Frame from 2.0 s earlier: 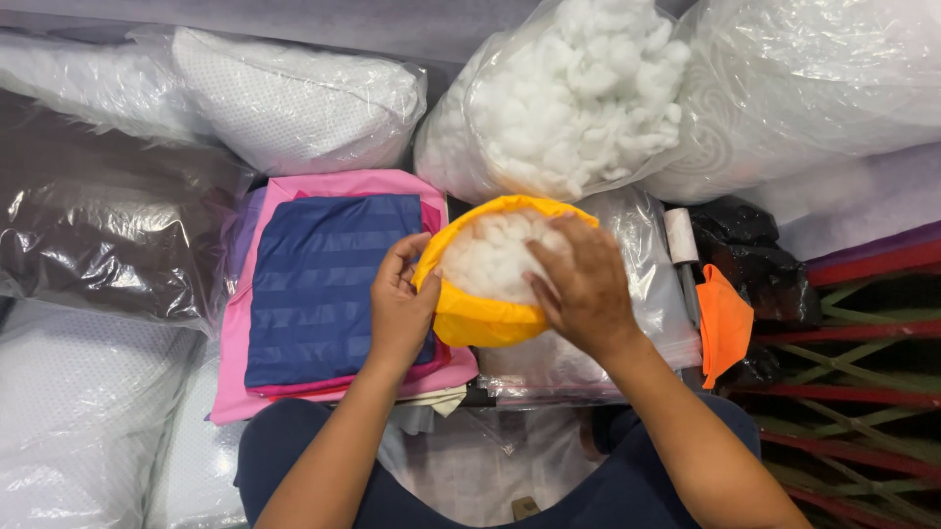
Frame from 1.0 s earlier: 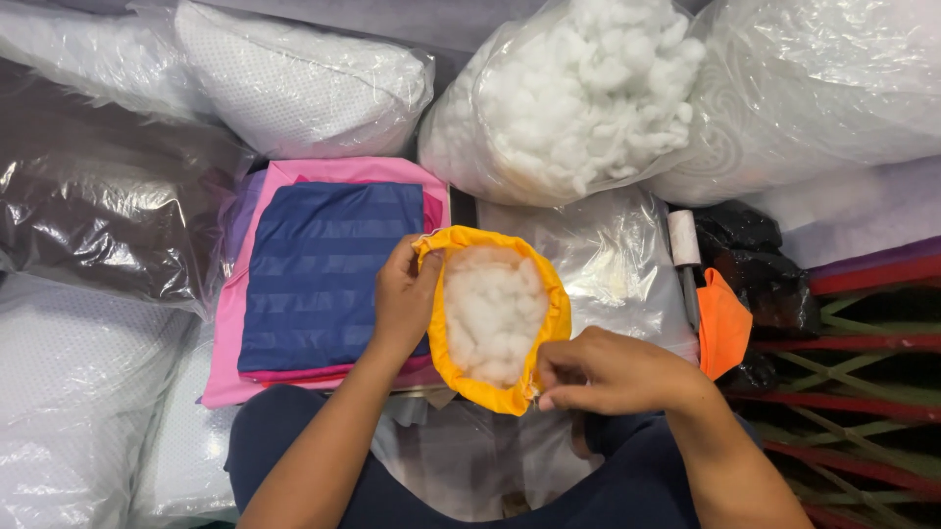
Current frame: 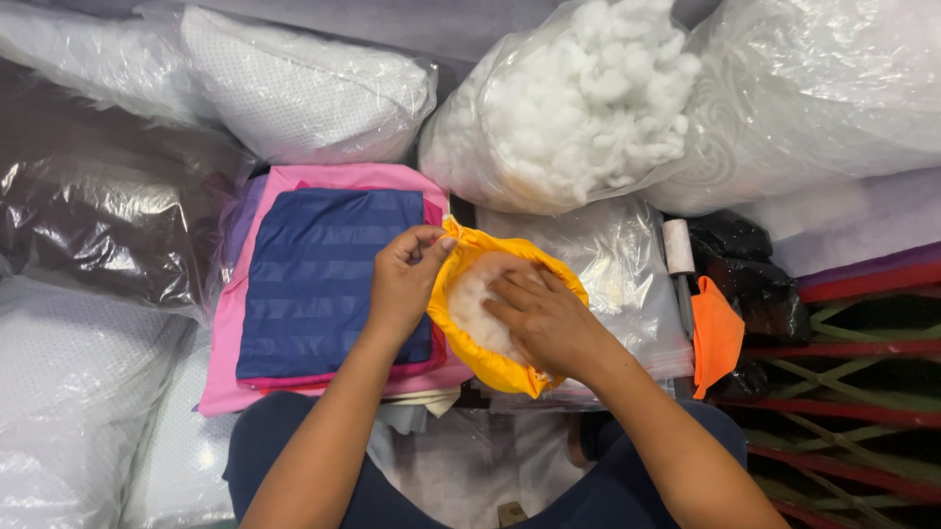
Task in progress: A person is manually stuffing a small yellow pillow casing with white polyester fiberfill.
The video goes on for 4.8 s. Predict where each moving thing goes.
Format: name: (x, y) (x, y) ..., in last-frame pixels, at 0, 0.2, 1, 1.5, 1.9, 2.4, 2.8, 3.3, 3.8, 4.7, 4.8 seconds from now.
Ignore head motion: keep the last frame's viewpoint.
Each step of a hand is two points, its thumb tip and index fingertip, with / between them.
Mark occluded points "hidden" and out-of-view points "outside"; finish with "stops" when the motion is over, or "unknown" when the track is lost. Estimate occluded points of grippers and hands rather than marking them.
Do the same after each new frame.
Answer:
yellow pillow casing: (503, 312) (501, 307) (530, 322) (530, 322) (530, 322) (530, 322) (489, 311) (488, 308) (496, 303) (511, 311) (511, 311)
white fiberfill clump: hidden hidden (639, 107) (632, 110) (693, 137) (559, 250) (457, 260) hidden hidden hidden hidden
left hand: (451, 242)/(449, 239) (457, 252)/(447, 233) (425, 231)/(424, 209) (553, 175)/(548, 78) (564, 118)/(562, 112) (464, 249)/(424, 204) (435, 252)/(430, 235) (435, 250)/(434, 237) (433, 253)/(424, 231) (525, 159)/(533, 107) (544, 172)/(556, 89)
right hand: (513, 328)/(484, 304) (522, 314)/(494, 289) (630, 116)/(639, 95) (614, 116)/(632, 99) (735, 92)/(722, 121) (576, 210)/(545, 231) (477, 265)/(465, 248) (464, 287)/(441, 269) (568, 196)/(574, 181) (651, 131)/(667, 119) (652, 145)/(671, 120)

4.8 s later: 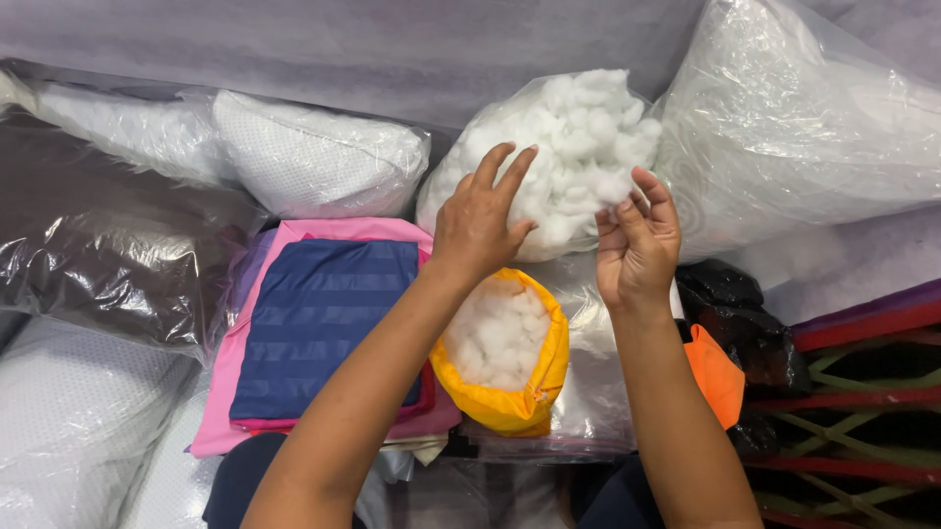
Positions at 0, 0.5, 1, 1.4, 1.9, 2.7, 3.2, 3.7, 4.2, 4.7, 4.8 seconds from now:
yellow pillow casing: (501, 351) (501, 351) (485, 341) (479, 343) (480, 346) (491, 331) stops
small white fiberfill tuft: (615, 191) (548, 247) (450, 306) hidden hidden hidden hidden hidden hidden hidden hidden
wispy white fiberfill clump: hidden hidden hidden hidden hidden hidden (503, 202) (568, 187) (552, 213) (549, 263) (565, 258)
left hand: (526, 223)/(531, 153) (533, 255)/(554, 216) (424, 336)/(424, 327) (427, 321)/(427, 316) (425, 321)/(426, 315) (452, 315)/(430, 276) (442, 315)/(419, 275) (495, 238)/(482, 180) (539, 214)/(549, 193) (461, 268)/(459, 251) (449, 281)/(447, 267)
right hand: (620, 199)/(635, 177) (548, 246)/(551, 205) (459, 321)/(451, 300) (461, 329)/(453, 310) (474, 336)/(462, 335) (544, 298)/(542, 290) (517, 220)/(510, 193) (580, 199)/(580, 176) (557, 204)/(555, 185) (605, 237)/(599, 232) (595, 242)/(588, 239)

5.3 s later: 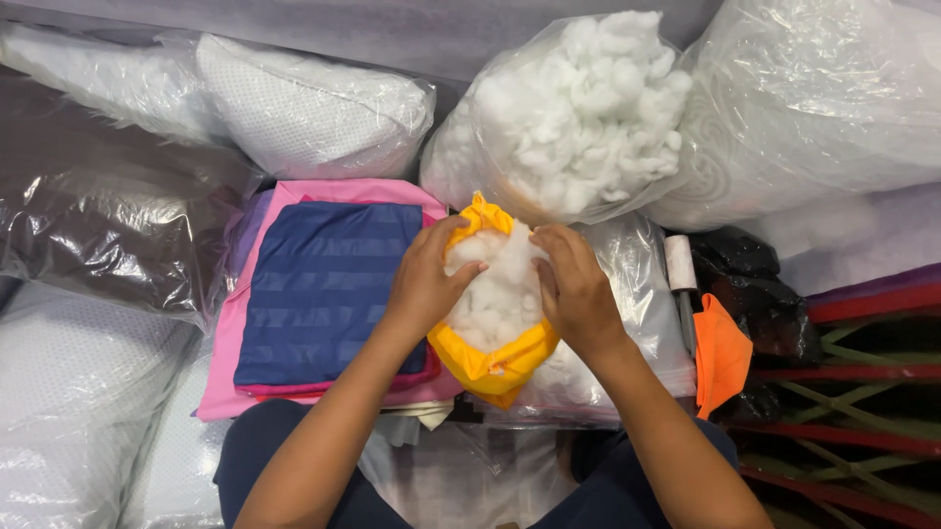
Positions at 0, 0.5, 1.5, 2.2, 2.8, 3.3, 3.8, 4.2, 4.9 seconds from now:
yellow pillow casing: (494, 306) (495, 309) (503, 308) (498, 305) (499, 306) (503, 306) (499, 307) (527, 298) (541, 288)
left hand: (482, 268)/(466, 224) (481, 281)/(487, 258) (480, 278)/(487, 242) (535, 312)/(526, 262) (559, 491)/(619, 459) outside (464, 343)/(437, 346) (468, 260)/(475, 245) (456, 257)/(459, 246)
right hand: (536, 261)/(529, 240) (512, 283)/(506, 268) (522, 261)/(521, 247) (553, 265)/(552, 263) (558, 260)/(562, 256) (559, 255)/(566, 247) (552, 263)/(544, 252) (604, 285)/(619, 304) (631, 251)/(632, 255)

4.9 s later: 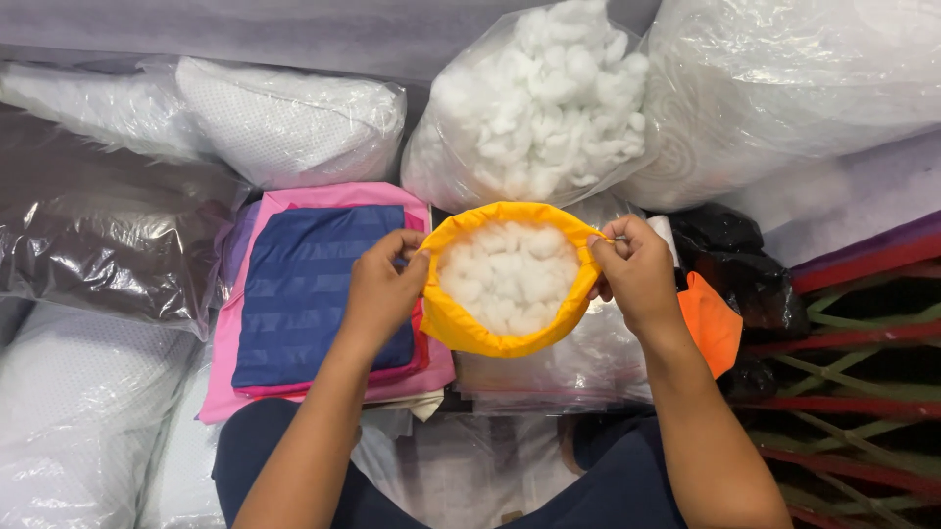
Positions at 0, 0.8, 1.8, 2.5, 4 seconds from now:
large white fiberfill clump: hidden hidden hidden (559, 155) (583, 154)
left hand: (424, 256)/(428, 246) (426, 250)/(416, 225) (392, 273)/(401, 256) (442, 217)/(428, 161) (538, 156)/(562, 93)
right hand: (595, 240)/(596, 244) (598, 232)/(609, 222) (564, 108)/(578, 91) (547, 149)/(565, 136) (609, 118)/(600, 119)

